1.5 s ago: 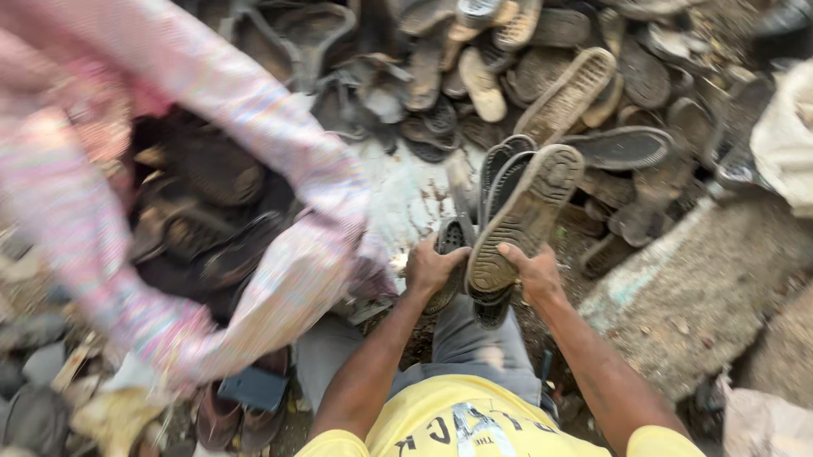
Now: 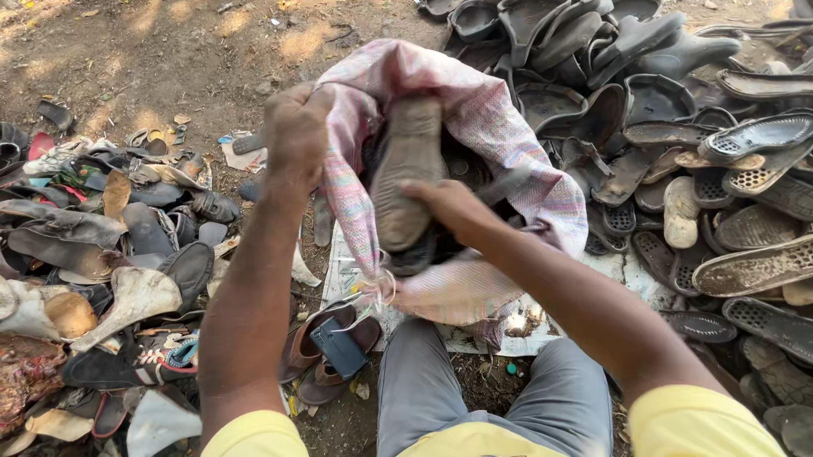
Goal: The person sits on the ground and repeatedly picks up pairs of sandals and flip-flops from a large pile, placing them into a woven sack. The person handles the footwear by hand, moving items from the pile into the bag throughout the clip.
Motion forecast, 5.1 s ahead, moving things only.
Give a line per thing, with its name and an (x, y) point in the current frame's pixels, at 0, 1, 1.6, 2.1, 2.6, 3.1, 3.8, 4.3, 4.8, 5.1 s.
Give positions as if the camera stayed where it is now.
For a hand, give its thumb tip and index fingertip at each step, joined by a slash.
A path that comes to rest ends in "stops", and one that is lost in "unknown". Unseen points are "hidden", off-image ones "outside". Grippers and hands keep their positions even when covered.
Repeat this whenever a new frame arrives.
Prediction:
pink striped woven sack: (451, 190) (414, 187) (446, 201) (451, 196) (422, 218) (368, 212) stops
stack of brown and black soles: (409, 178) (407, 165) (413, 187) (426, 128) (383, 210) hidden hidden hidden hidden hidden
bunch of soles with dark treaded sole on top: hidden hidden (599, 333) (599, 333) (599, 333) (599, 333) (575, 349) (777, 280) outside (794, 232)
bunch of grey perforated soles: (758, 142) (758, 142) (758, 142) (758, 142) (758, 142) (758, 142) (758, 142) (758, 142) (798, 157) (771, 172)
left hand: (329, 86)/(338, 105) (281, 106)/(281, 104) (364, 73)/(364, 71) (356, 39)/(365, 38) (351, 65)/(363, 53) (450, 196)/(440, 132) (564, 367)/(561, 354) (665, 231)/(651, 228) (696, 183)/(682, 193) (686, 210)/(657, 204)
right hand: (402, 187)/(408, 204) (428, 158)/(440, 150) (446, 138)/(468, 116) (469, 163)/(431, 107) (414, 150)/(406, 140) (596, 230)/(604, 207) (586, 372)/(603, 371) (753, 277)/(794, 293) (803, 248)/outside (781, 249)/outside

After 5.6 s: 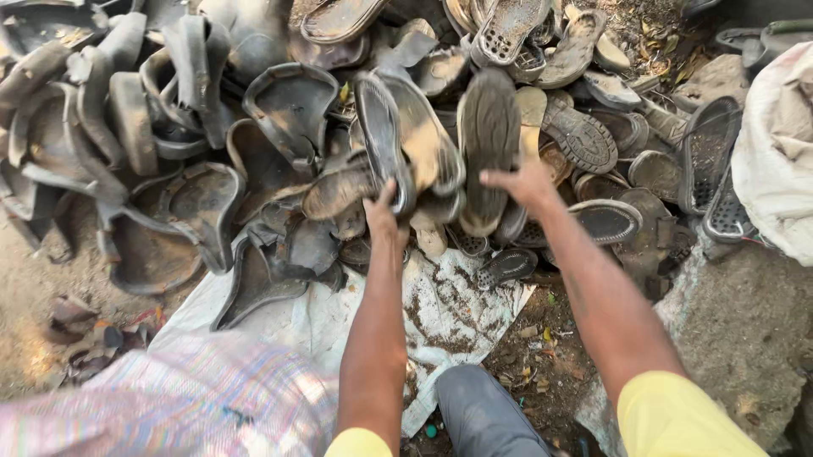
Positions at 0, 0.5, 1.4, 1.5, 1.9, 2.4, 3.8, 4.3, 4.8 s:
pink striped woven sack: (184, 404) (184, 404) (184, 404) (184, 404) (184, 404) (165, 330) hidden hidden hidden
bunch of soles with dark treaded sole on top: (489, 146) (531, 304) outside outside outside outside hidden hidden hidden
bunch of grey perforated soles: (404, 140) (456, 311) outside outside outside outside hidden hidden hidden
left hand: (391, 182)/(373, 182) (427, 335)/(412, 306) outside outside outside outside unknown
right hand: (481, 182)/(512, 155) (520, 338)/(519, 319) outside outside outside outside outside outside outside

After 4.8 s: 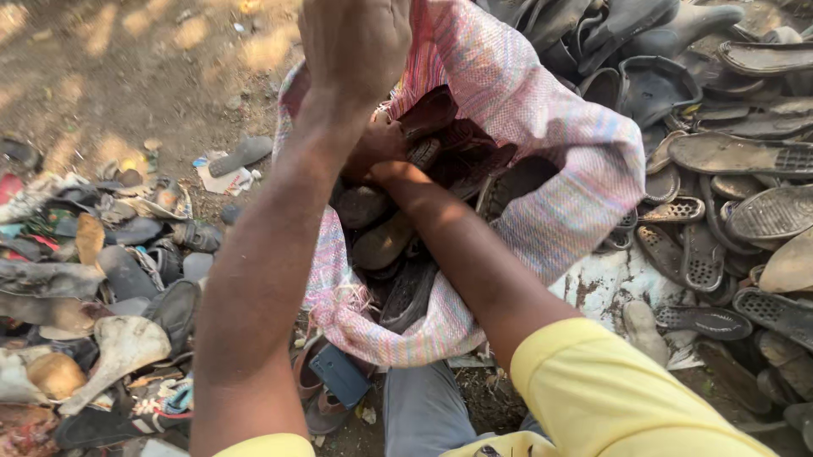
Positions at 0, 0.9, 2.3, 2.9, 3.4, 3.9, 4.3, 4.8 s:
pink striped woven sack: hidden (376, 161) (366, 222) stops
bunch of cream and black soles: (644, 333) hidden (612, 347) (577, 377) (666, 328) (758, 241) (701, 294) (661, 307)
bunch of black honeycomb soles: hidden hidden (570, 226) (570, 226) (570, 226) (559, 237) (554, 270) (540, 309)
right hand: (378, 160)/(381, 150) (581, 189)/(566, 167) (640, 376)/(651, 368) (607, 404)/(619, 392) (686, 333)/(692, 321) (752, 221)/(754, 241) (689, 289)/(703, 297) (651, 308)/(680, 325)

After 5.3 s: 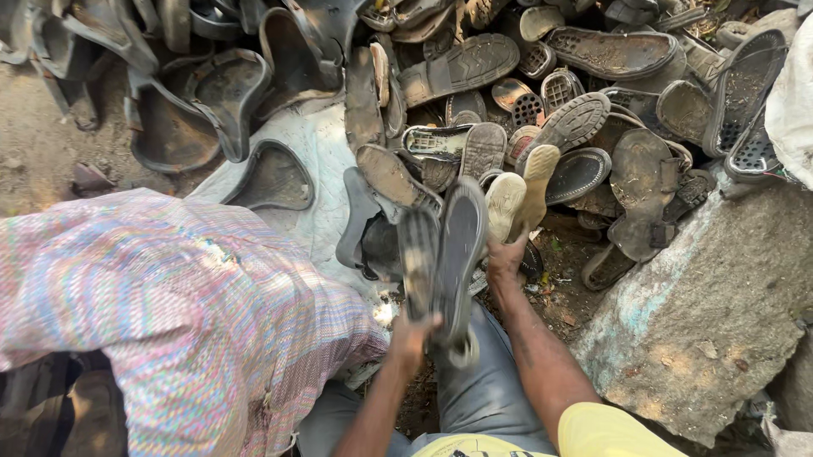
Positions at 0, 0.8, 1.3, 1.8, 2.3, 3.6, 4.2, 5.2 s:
pink striped woven sack: (178, 324) (178, 324) (178, 324) (178, 324) (178, 324) (244, 225) (226, 332) (215, 320)
bunch of cream and black soles: (508, 216) (503, 235) (504, 211) hidden outside outside outside outside
bunch of black honeycomb soles: (422, 264) (428, 226) (374, 202) outside outside outside outside hidden
left hand: (439, 318)/(431, 304) (450, 275)/(431, 254) (418, 343)/(383, 300) outside outside outside outside (164, 369)/(94, 343)
right hand: (481, 230)/(523, 223) (493, 270)/(495, 248) (516, 270)/(500, 266) outside outside (63, 430)/outside (176, 313)/(180, 288) (272, 369)/(267, 359)

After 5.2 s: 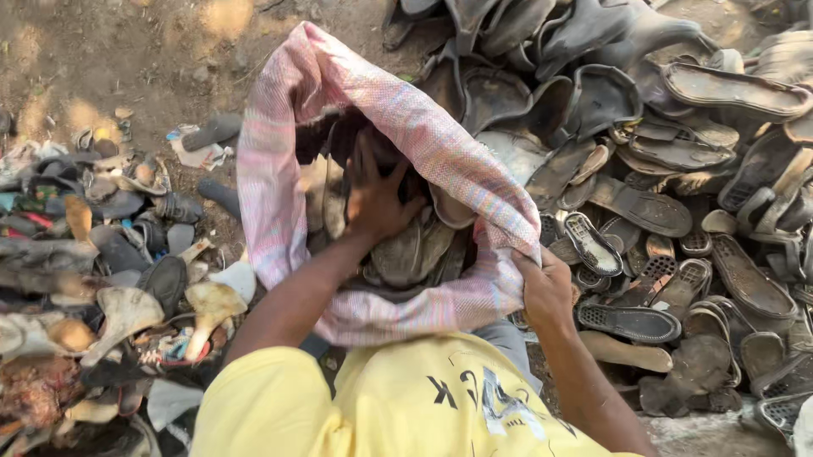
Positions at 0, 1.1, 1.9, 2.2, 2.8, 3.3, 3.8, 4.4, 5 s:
pink striped woven sack: (387, 197) (489, 234) stops
bunch of soles with white-rimmed sole: (592, 244) (626, 285) (593, 291) (593, 296) (577, 300) (556, 294) (588, 335) (569, 335) (593, 352)
bunch of soles with flat dusty grey sole: hidden hidden hidden hidden (732, 342) (689, 345) (728, 348) (677, 336) (681, 360)
left hand: (425, 200)/(406, 155) (630, 271)/(644, 268) (608, 297)/(584, 269) (611, 301)/(587, 271) (598, 302)/(579, 285) (575, 289)/(569, 281) (615, 323)/(590, 321) (586, 317)/(583, 316) (619, 342)/(617, 347)
right hand: (512, 251)/(503, 244) (727, 386)/(778, 364) outside (808, 333)/outside (725, 337)/(741, 345) (703, 345)/(708, 354) (755, 340)/(795, 364) (686, 337)/(710, 343) (699, 355)/(704, 345)

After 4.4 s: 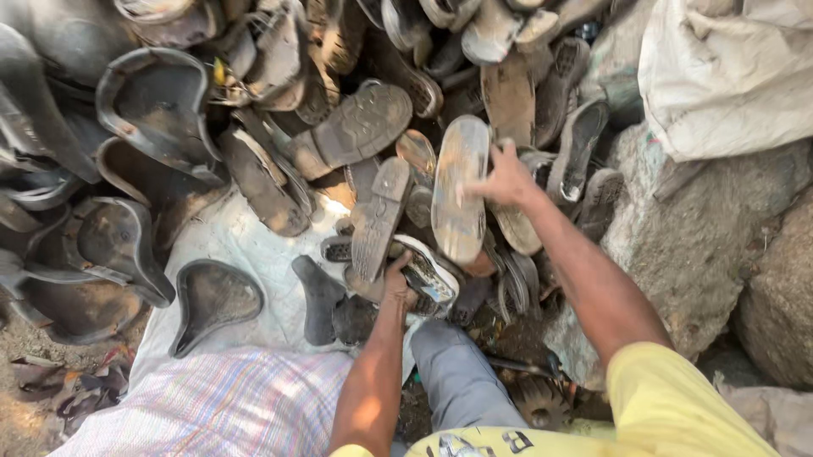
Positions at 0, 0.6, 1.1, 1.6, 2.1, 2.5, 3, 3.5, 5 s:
pink striped woven sack: (216, 409) (216, 409) (216, 409) (216, 409) (216, 409) outside outside outside outside
bunch of soles with white-rimmed sole: (426, 270) (435, 300) (421, 436) outside outside outside stops
bunch of soles with flat dusty grey sole: (461, 190) (469, 252) (490, 353) hidden outside outside outside outside outside
left hand: (411, 252)/(412, 246) (431, 279)/(439, 274) (414, 425)/(420, 403) outside outside outside outside outside outside
right hand: (461, 195)/(489, 147) (467, 241)/(472, 196) (488, 318)/(482, 257) unknown

